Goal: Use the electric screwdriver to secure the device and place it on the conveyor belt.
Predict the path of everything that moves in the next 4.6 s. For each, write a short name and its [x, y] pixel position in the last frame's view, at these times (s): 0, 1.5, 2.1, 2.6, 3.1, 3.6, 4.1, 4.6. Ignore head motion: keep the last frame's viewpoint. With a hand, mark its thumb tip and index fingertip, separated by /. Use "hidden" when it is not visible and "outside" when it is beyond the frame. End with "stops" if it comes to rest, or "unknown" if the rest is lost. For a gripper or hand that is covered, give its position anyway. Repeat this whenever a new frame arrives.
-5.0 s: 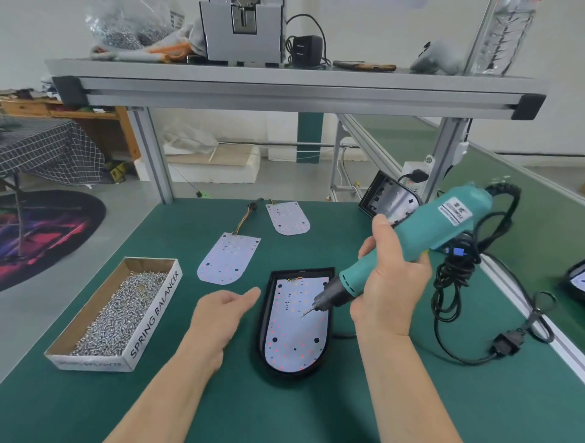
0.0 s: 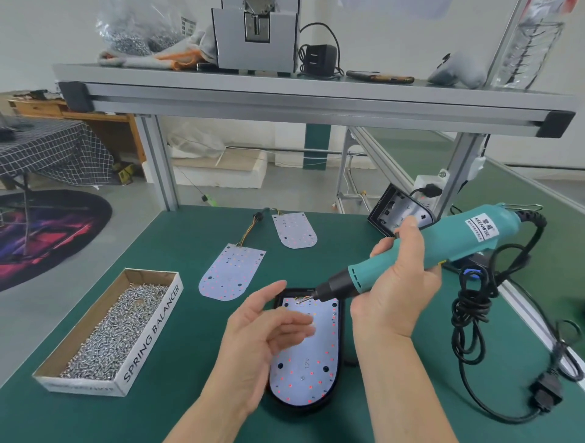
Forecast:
teal electric screwdriver: [420, 251] [337, 224] [436, 233] [473, 293] [480, 312] stops
black lamp housing with fitted LED board: [306, 349] [317, 349] [320, 344] [311, 337] [311, 315] [342, 316] [339, 274] [366, 298]
left hand: [291, 315]/[287, 286] [314, 326]/[307, 324] [314, 328]/[309, 327] [299, 323]/[301, 320] [303, 308]/[313, 313] [341, 297]/[349, 296] [323, 261]/[322, 246] [336, 259]/[321, 255]
right hand: [405, 219]/[404, 235] [311, 218]/[317, 237] [413, 215]/[415, 227] [443, 301]/[475, 278] [375, 310]/[375, 314] [381, 268]/[374, 235] [355, 266]/[328, 264] [372, 324]/[348, 290]

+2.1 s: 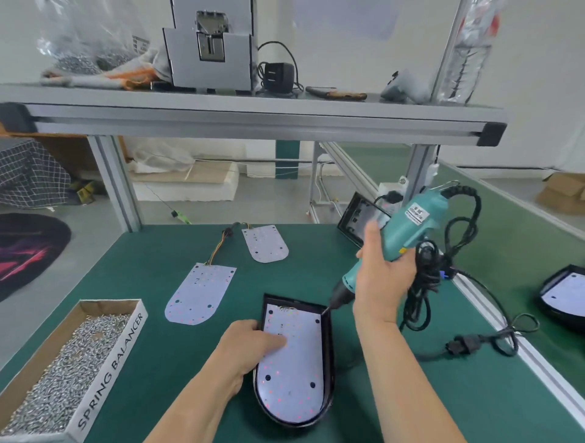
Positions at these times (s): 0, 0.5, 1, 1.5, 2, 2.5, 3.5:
teal electric screwdriver: [393, 242] [436, 293] [442, 308] stops
black lamp housing with fitted LED board: [293, 360] [284, 354] [281, 332] [311, 331] [304, 289] [332, 311] hidden
left hand: [286, 345]/[282, 343] [272, 340]/[274, 336] [274, 325]/[285, 328] [308, 312]/[318, 309] [289, 276]/[289, 260] [303, 273]/[289, 269] unknown
right hand: [373, 224]/[377, 235] [411, 303]/[437, 278] [348, 319]/[347, 323] [349, 277]/[340, 245] [323, 277]/[297, 278] [341, 335]/[317, 303] unknown

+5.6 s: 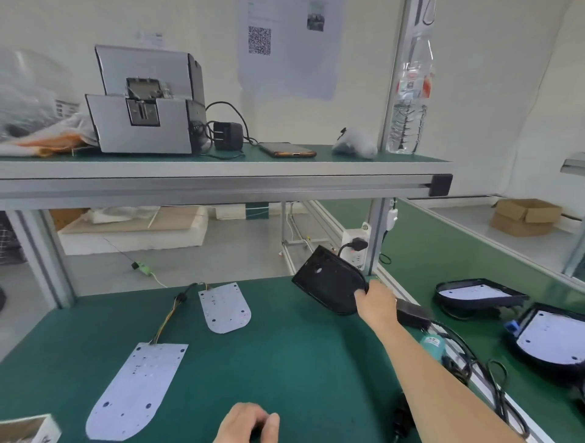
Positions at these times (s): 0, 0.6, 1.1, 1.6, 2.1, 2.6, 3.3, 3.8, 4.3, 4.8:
black plastic lamp housing: [330, 280] [236, 396] [235, 401] [233, 406] outside outside outside outside [160, 389] [150, 380]
white LED board with black cable: [225, 308] [225, 308] [220, 306] [237, 291] [312, 300] [360, 336] outside outside outside outside
left hand: [275, 424]/[268, 436] [214, 402]/[180, 382] unknown
right hand: [362, 290]/[367, 296] [273, 407]/[284, 410] [209, 316]/[249, 291] [251, 287]/[250, 290] [337, 285]/[332, 286] [369, 324]/[363, 327] [287, 302]/[278, 315] [308, 283]/[303, 270] [301, 333]/[278, 322] [267, 300]/[253, 283]

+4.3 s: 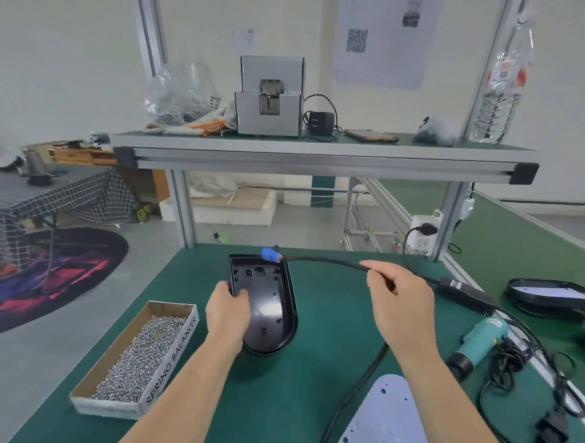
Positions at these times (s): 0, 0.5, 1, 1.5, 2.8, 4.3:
black plastic lamp housing: [263, 302] [262, 290] [251, 247] [253, 253] [293, 321] [292, 326]
white LED board with black cable: [384, 416] [379, 415] [411, 406] [404, 399] [367, 403] hidden
left hand: [239, 289]/[235, 292] [236, 272]/[235, 274] [223, 245]/[223, 246] [228, 242]/[228, 239] [258, 321]/[279, 310] [277, 296]/[282, 291]
right hand: [374, 273]/[357, 261] [351, 244]/[341, 232] [325, 194]/[299, 184] [342, 197]/[323, 187] [489, 158]/[507, 136] [305, 280]/[303, 281]

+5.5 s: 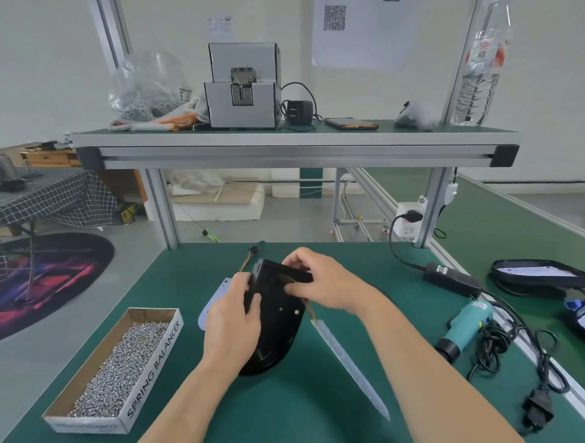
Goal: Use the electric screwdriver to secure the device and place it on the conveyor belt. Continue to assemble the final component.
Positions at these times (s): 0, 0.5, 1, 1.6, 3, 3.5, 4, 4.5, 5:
black plastic lamp housing: [272, 317] [270, 321] [287, 333] [290, 347] [295, 346] [266, 328] [284, 357] [279, 364] [273, 357]
white LED board with black cable: [350, 367] [330, 359] [286, 332] [291, 347] [296, 345] [254, 337] [248, 378] hidden hidden
left hand: [256, 291]/[255, 283] [250, 300]/[244, 256] [267, 279]/[257, 263] [274, 285]/[277, 282] [281, 299]/[277, 285] [243, 312]/[235, 298] [293, 319]/[323, 264] [269, 306]/[263, 318] [280, 300]/[290, 286]
right hand: [286, 285]/[284, 272] [333, 319]/[321, 297] [308, 299]/[303, 281] [307, 320]/[304, 326] [306, 320]/[285, 309] [314, 302]/[320, 316] [290, 301]/[300, 312] [294, 280]/[299, 294] [271, 274]/[273, 288]

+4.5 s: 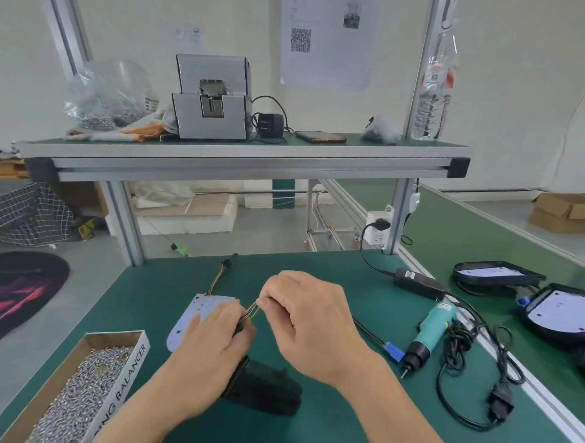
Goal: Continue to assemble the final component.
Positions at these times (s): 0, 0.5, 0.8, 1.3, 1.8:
black plastic lamp housing: [256, 382] [249, 374] [246, 376] [236, 364] [241, 327]
left hand: [244, 321]/[238, 335] [255, 314]/[265, 299] [244, 325]/[253, 330] [236, 322]/[243, 323] [211, 295]/[214, 247]
right hand: [269, 293]/[274, 307] [245, 288]/[248, 302] [252, 286]/[255, 301] [226, 295]/[241, 302] [264, 282]/[274, 301]

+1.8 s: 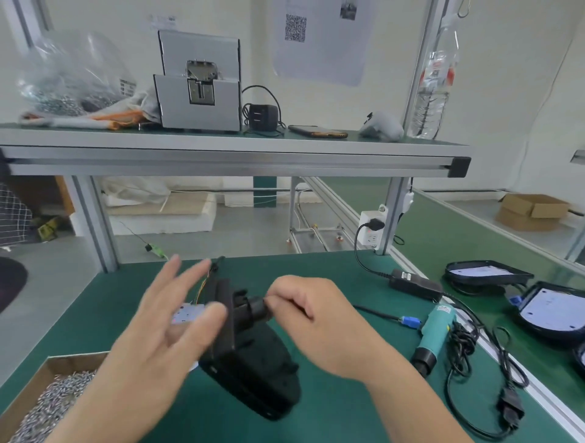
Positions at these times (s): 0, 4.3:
left hand: [218, 320]/[213, 256] [257, 313]/[267, 331]
right hand: [270, 295]/[283, 316] [324, 323]/[300, 310]

